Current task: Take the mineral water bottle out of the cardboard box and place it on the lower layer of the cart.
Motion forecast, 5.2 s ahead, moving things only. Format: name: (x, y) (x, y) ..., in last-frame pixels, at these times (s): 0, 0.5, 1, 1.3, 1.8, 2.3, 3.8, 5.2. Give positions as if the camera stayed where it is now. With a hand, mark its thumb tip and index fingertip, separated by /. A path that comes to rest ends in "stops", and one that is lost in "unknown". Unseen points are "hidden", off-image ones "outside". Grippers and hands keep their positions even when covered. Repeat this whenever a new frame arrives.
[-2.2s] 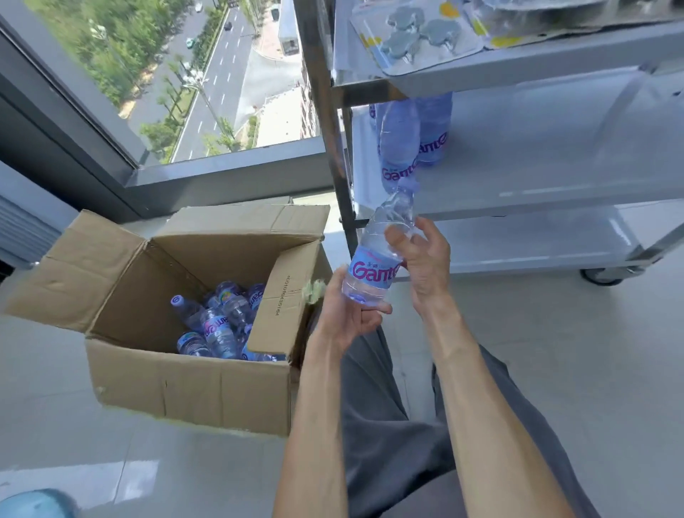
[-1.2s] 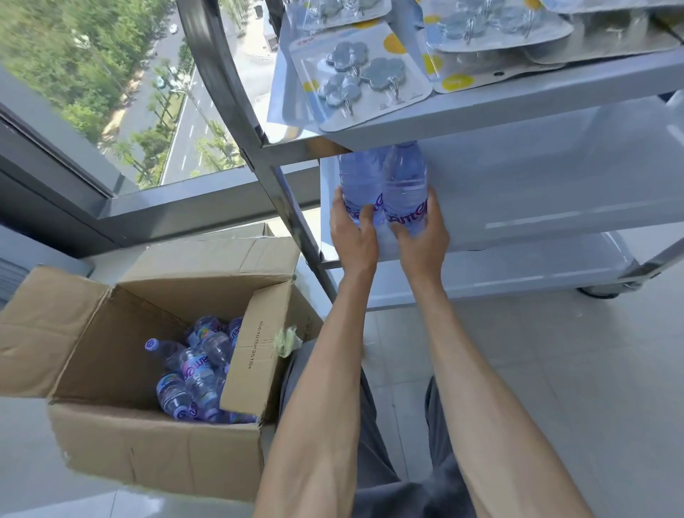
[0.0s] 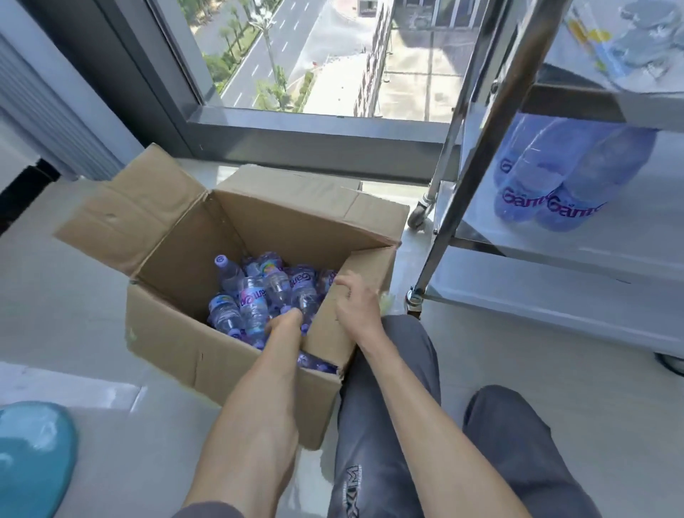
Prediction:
Ganten water bottle: hidden hidden hidden (286, 312) (307, 249) (485, 282) (665, 195) (642, 194)
right hand: (346, 298)/(337, 281) (353, 299)/(344, 281) (352, 296)/(344, 278) (356, 286)/(353, 268) (373, 285)/(387, 233) (506, 304)/(492, 289) (655, 216)/outside (342, 290)/(340, 286)

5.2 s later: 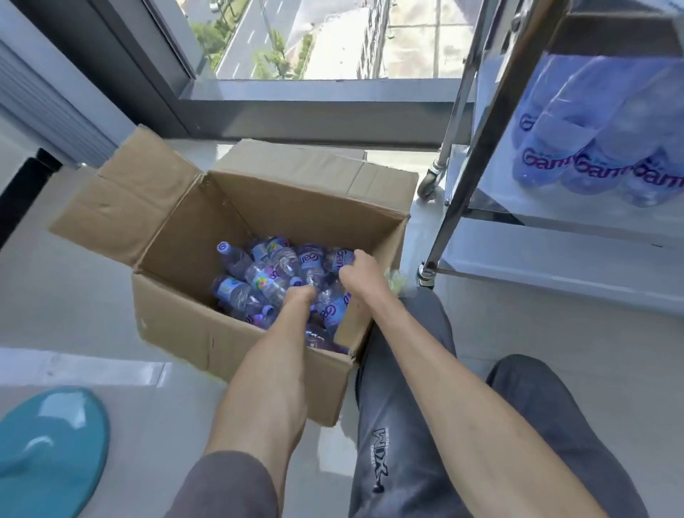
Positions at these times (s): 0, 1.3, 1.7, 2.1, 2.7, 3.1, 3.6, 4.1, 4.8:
Ganten water bottle: (332, 307) (309, 292) (312, 262) (497, 304) (679, 352) outside outside outside outside
cardboard box flap: (369, 290) (356, 287) (350, 285) stops
left hand: (312, 292)/(301, 293) (312, 275)/(276, 286) (277, 265)/(279, 272) (451, 316)/(474, 319) (638, 399)/(625, 359) (678, 331)/(672, 296) (595, 180)/(538, 148) (585, 172)/(516, 134) (567, 168)/(538, 134)
right hand: (349, 273)/(347, 268) (345, 248)/(352, 237) (362, 246)/(362, 238) (530, 250)/(521, 251) outside (656, 271)/outside outside (670, 179)/outside (646, 189)/outside

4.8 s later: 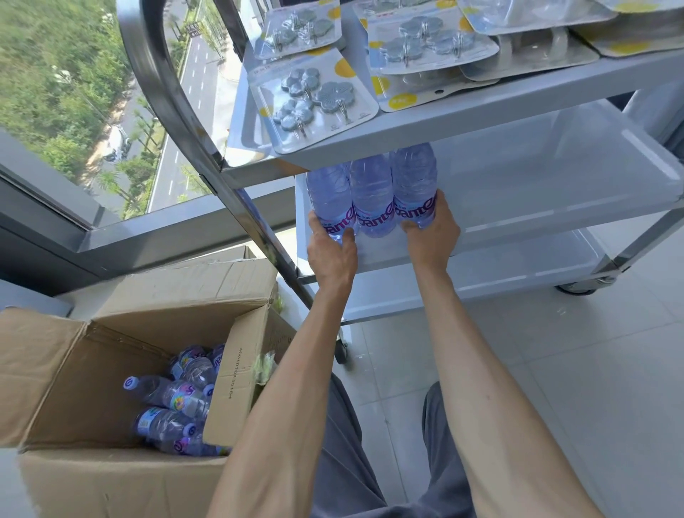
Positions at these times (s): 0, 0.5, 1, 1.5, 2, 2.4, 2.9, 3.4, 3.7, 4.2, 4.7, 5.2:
Ganten water bottle: (198, 370) (198, 370) (198, 370) (198, 370) (198, 370) (198, 375) (191, 385) (195, 368) (327, 337) (441, 273) (479, 262) (439, 269)
cardboard box flap: (236, 376) (236, 376) (243, 376) (271, 369) (269, 373) (263, 367) (243, 375) (235, 376) stops
left hand: (348, 227)/(318, 210) (301, 270)/(296, 255) (210, 389)/(211, 390) (227, 390)/(219, 398) (188, 373)/(196, 382) (176, 389)/(185, 410) (148, 385)/(153, 396) (111, 369)/(120, 372) (254, 322)/(269, 350) (417, 335)/(433, 343) (458, 331)/(450, 324) (430, 352)/(418, 334)
right hand: (406, 223)/(423, 200) (413, 278)/(428, 250) (227, 340)/(223, 336) (220, 360)/(251, 350) (219, 356)/(242, 348) (216, 357)/(222, 363) (212, 371)/(208, 365) (209, 411)/(217, 332) (320, 386)/(329, 318) (488, 257)/(452, 252) (496, 261)/(510, 233) (439, 259)/(453, 244)

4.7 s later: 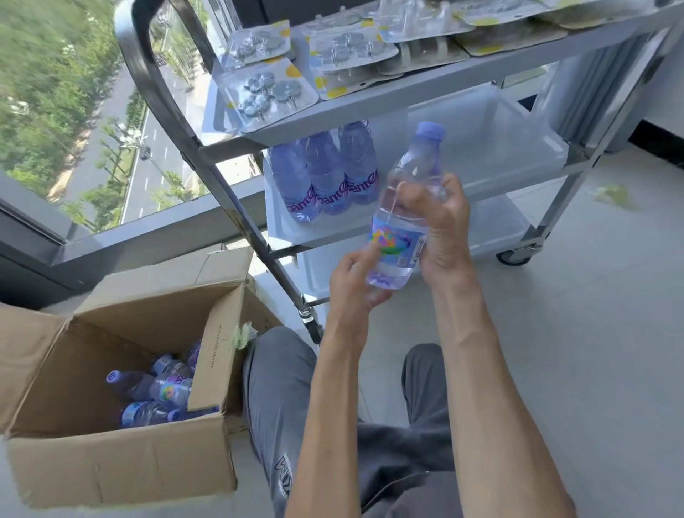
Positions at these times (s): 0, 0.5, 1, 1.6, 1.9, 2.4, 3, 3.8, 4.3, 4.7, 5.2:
Ganten water bottle: (405, 210) (375, 222) (389, 195) (360, 164) (364, 165) (361, 161) (360, 159) (354, 168) stops
cardboard box flap: (218, 348) (218, 348) (218, 348) (218, 348) (218, 348) (218, 348) (218, 348) (224, 352) (261, 335) (262, 336) (252, 333)
left hand: (382, 247)/(385, 256) (368, 274)/(363, 270) (365, 231)/(342, 229) (338, 191)/(282, 199) (338, 190)/(282, 198) (337, 189)/(281, 197) (335, 190)/(283, 194) (170, 345)/(172, 347) (202, 366)/(206, 373) (207, 369)/(216, 374) (183, 359)/(180, 372)
right hand: (399, 190)/(413, 176) (364, 195)/(378, 191) (369, 212)/(389, 194) (347, 186)/(374, 159) (355, 193)/(374, 176) (346, 185)/(376, 169) (353, 186)/(373, 169) (196, 316)/(194, 314) (217, 341)/(247, 323) (224, 332)/(244, 320) (214, 328)/(220, 328)

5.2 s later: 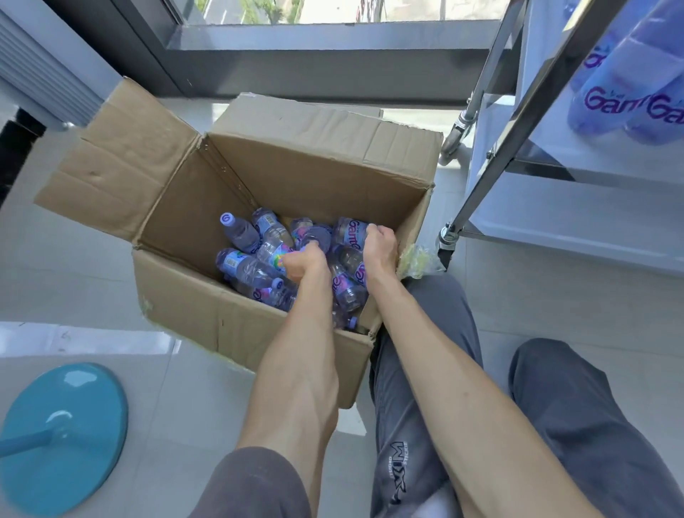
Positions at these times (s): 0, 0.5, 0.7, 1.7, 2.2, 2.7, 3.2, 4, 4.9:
Ganten water bottle: (315, 241) (297, 227) (381, 184) outside outside outside outside outside outside
cardboard box flap: (401, 251) (362, 258) stops
left hand: (315, 244)/(304, 254) (291, 198)/(281, 203) (377, 113)/(366, 117) outside outside outside/(620, 120) outside/(599, 83) outside/(605, 76) outside/(606, 78)
right hand: (369, 229)/(369, 229) (370, 226)/(368, 188) (421, 209)/(418, 152) outside outside outside outside outside outside

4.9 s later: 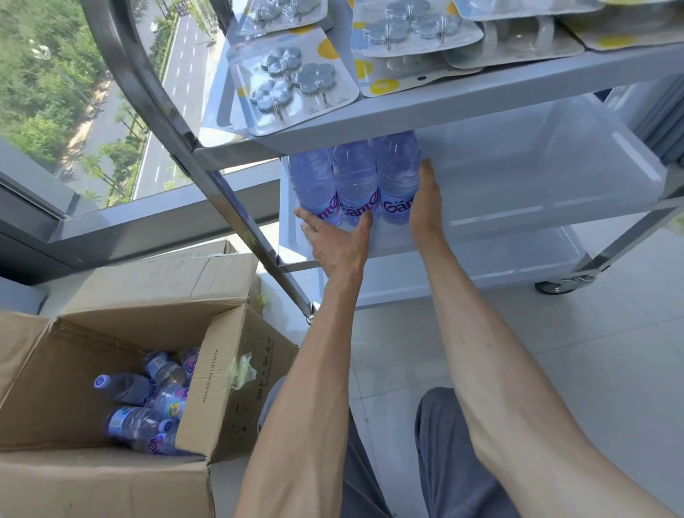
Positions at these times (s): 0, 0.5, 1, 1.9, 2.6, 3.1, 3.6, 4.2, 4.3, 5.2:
Ganten water bottle: hidden hidden hidden hidden (209, 394) (201, 391) (194, 389) (111, 363) (112, 369) (384, 343)
cardboard box flap: (212, 381) (212, 381) (212, 381) (212, 381) (239, 362) (242, 359) (239, 357) (214, 379) stops
left hand: (370, 206)/(298, 207) (357, 216)/(302, 204) (357, 217)/(302, 203) (219, 295)/(224, 282) unknown

